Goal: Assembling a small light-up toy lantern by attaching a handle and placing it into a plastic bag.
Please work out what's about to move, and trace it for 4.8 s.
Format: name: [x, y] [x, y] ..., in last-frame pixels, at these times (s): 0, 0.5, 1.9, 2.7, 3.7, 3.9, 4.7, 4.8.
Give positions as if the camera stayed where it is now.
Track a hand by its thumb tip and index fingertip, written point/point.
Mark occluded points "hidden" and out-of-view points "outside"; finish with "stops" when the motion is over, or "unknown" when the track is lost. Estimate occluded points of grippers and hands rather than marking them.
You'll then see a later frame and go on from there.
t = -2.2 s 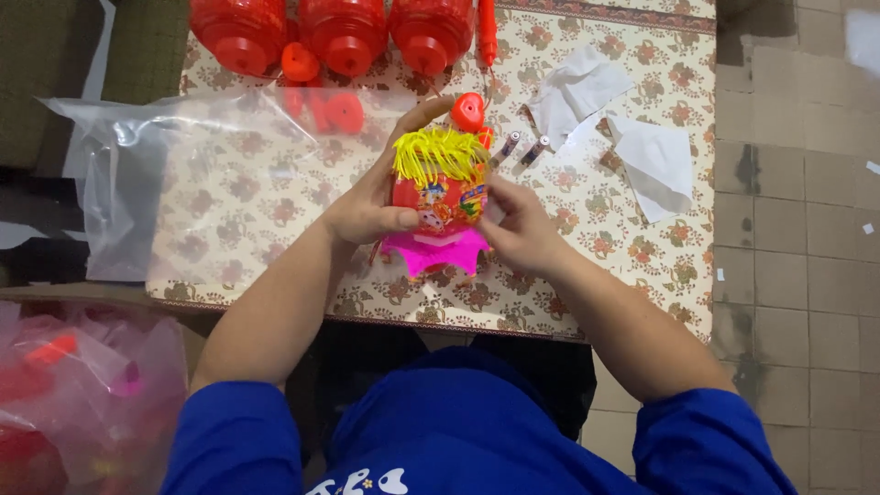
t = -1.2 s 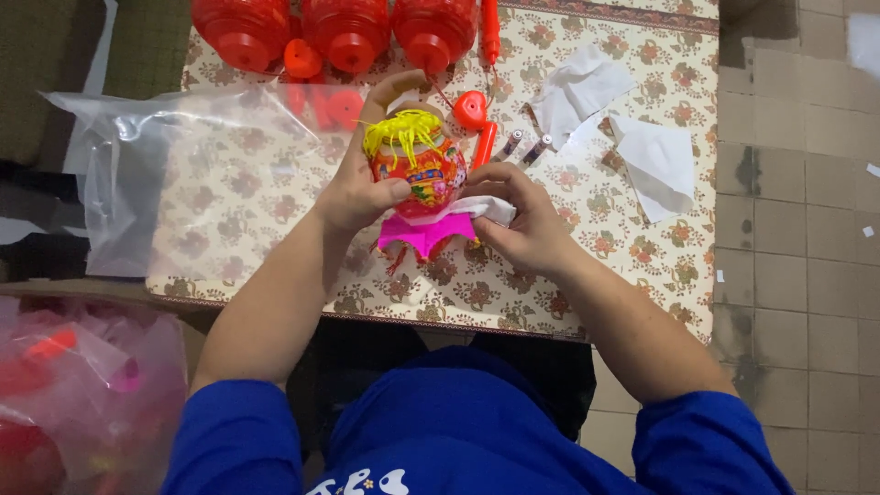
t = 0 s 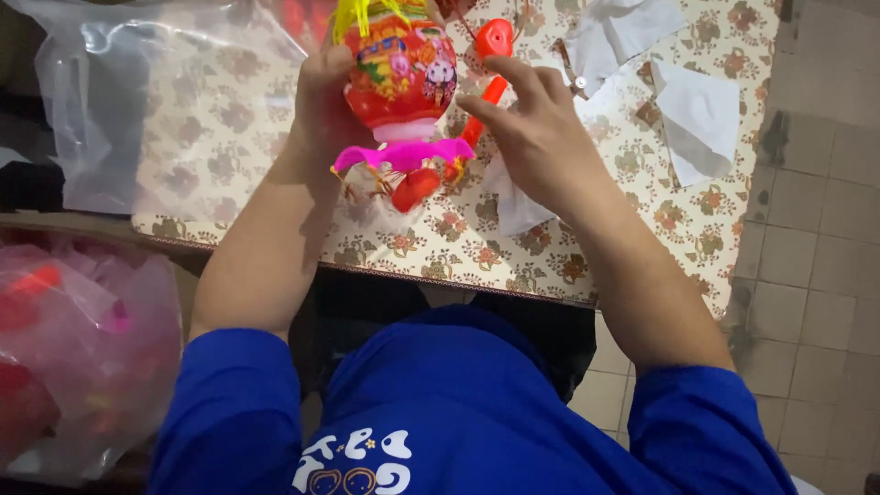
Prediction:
red toy lantern with yellow tassel and pink top: [400, 80] [353, 39] [506, 107] [504, 117] [455, 213] [441, 203] [293, 200] [284, 192]
orange-red stick handle: [483, 111] [503, 105] [563, 87] [553, 85] [459, 189] [425, 183] [267, 193] [262, 177]
clear plastic bag: [206, 110] [206, 110] [206, 110] [228, 164] [225, 211] [225, 251] [141, 318] [132, 302]
left hand: [360, 59]/[407, 8] [325, 42]/outside [417, 98]/[407, 52] [370, 122]/[367, 126] [389, 153]/[378, 158] [393, 169]/[388, 177] [426, 220]/[413, 230] [413, 216]/[404, 221]
right hand: [507, 123]/[466, 99] [507, 124]/[510, 95] [503, 146]/[509, 71] [525, 147]/[503, 79] [477, 229]/[446, 169] [457, 225]/[437, 139] [389, 198]/[366, 163] [385, 193]/[359, 146]

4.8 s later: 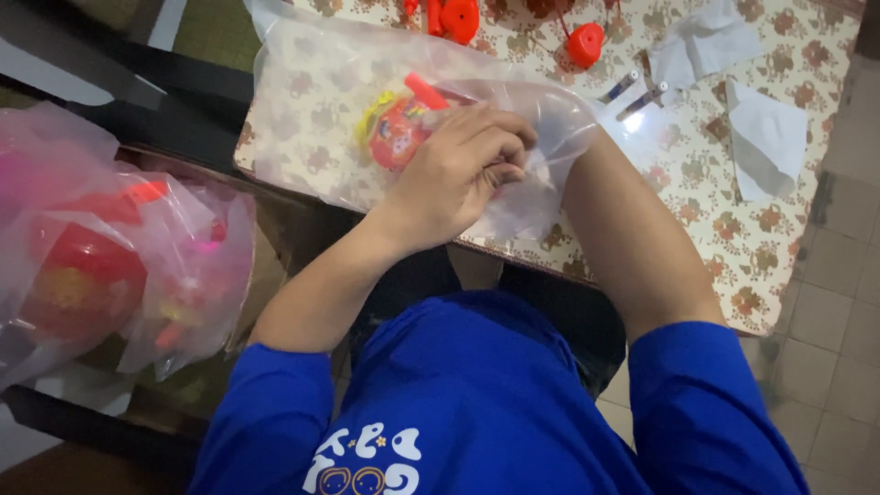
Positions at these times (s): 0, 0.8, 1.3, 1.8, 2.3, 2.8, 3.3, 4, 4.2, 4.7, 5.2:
red toy lantern with yellow tassel and pink top: [407, 133] [381, 107] [314, 87] [331, 84] [342, 85] [342, 85] [342, 85] [351, 109] [358, 115] [367, 116] [384, 102]
orange-red stick handle: [430, 95] [409, 79] [419, 59] [419, 59] [419, 59] [419, 59] [419, 59] [433, 100] [441, 112] [452, 112] [463, 112]
clear plastic bag: [413, 117] [412, 109] [419, 119] [439, 122] [434, 118] [432, 127] [435, 131] [437, 161] [440, 165] [446, 169] [439, 138]
left hand: [524, 165]/[514, 169] [507, 167]/[531, 155] [508, 170]/[534, 174] [408, 109]/[407, 83] [466, 244]/[451, 175] [466, 243]/[457, 216] [457, 236]/[465, 231] [428, 268]/[415, 249] [387, 270]/[395, 243] [419, 217]/[419, 205] [354, 155]/[412, 156]
right hand: [482, 156]/[462, 114] [486, 200]/[483, 192] [472, 183]/[450, 167] [621, 144]/[590, 165] [543, 95]/[545, 58] [568, 87]/[552, 58] [575, 83]/[562, 55] [552, 176]/[504, 137] [514, 160]/[486, 117] [517, 174]/[502, 155] [533, 160]/[513, 135]

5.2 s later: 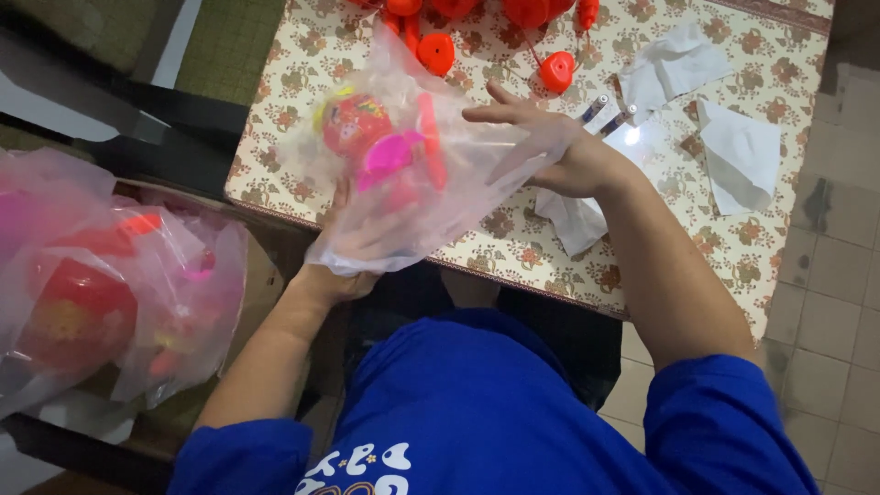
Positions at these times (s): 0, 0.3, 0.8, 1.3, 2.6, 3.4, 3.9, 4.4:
red toy lantern with yellow tassel and pink top: [363, 132] [371, 139] [396, 154] [405, 162] [433, 169] [203, 197] [77, 212] [91, 222]
orange-red stick handle: [432, 140] [436, 152] [454, 147] [466, 151] hidden hidden hidden hidden
clear plastic bag: [413, 165] [412, 165] [404, 154] [404, 156] [437, 167] [213, 122] [59, 221] [72, 238]
left hand: [335, 182]/[395, 181] [356, 264]/[411, 231] [321, 217]/[365, 237] [350, 208]/[286, 173] [406, 180]/[403, 135] unknown
right hand: [503, 183]/[484, 160] [479, 195]/[460, 100] [487, 169]/[503, 200] [467, 143]/[488, 191] [473, 167]/[486, 143] [277, 88]/[239, 25] [174, 135]/[107, 119] [148, 164]/[80, 189]

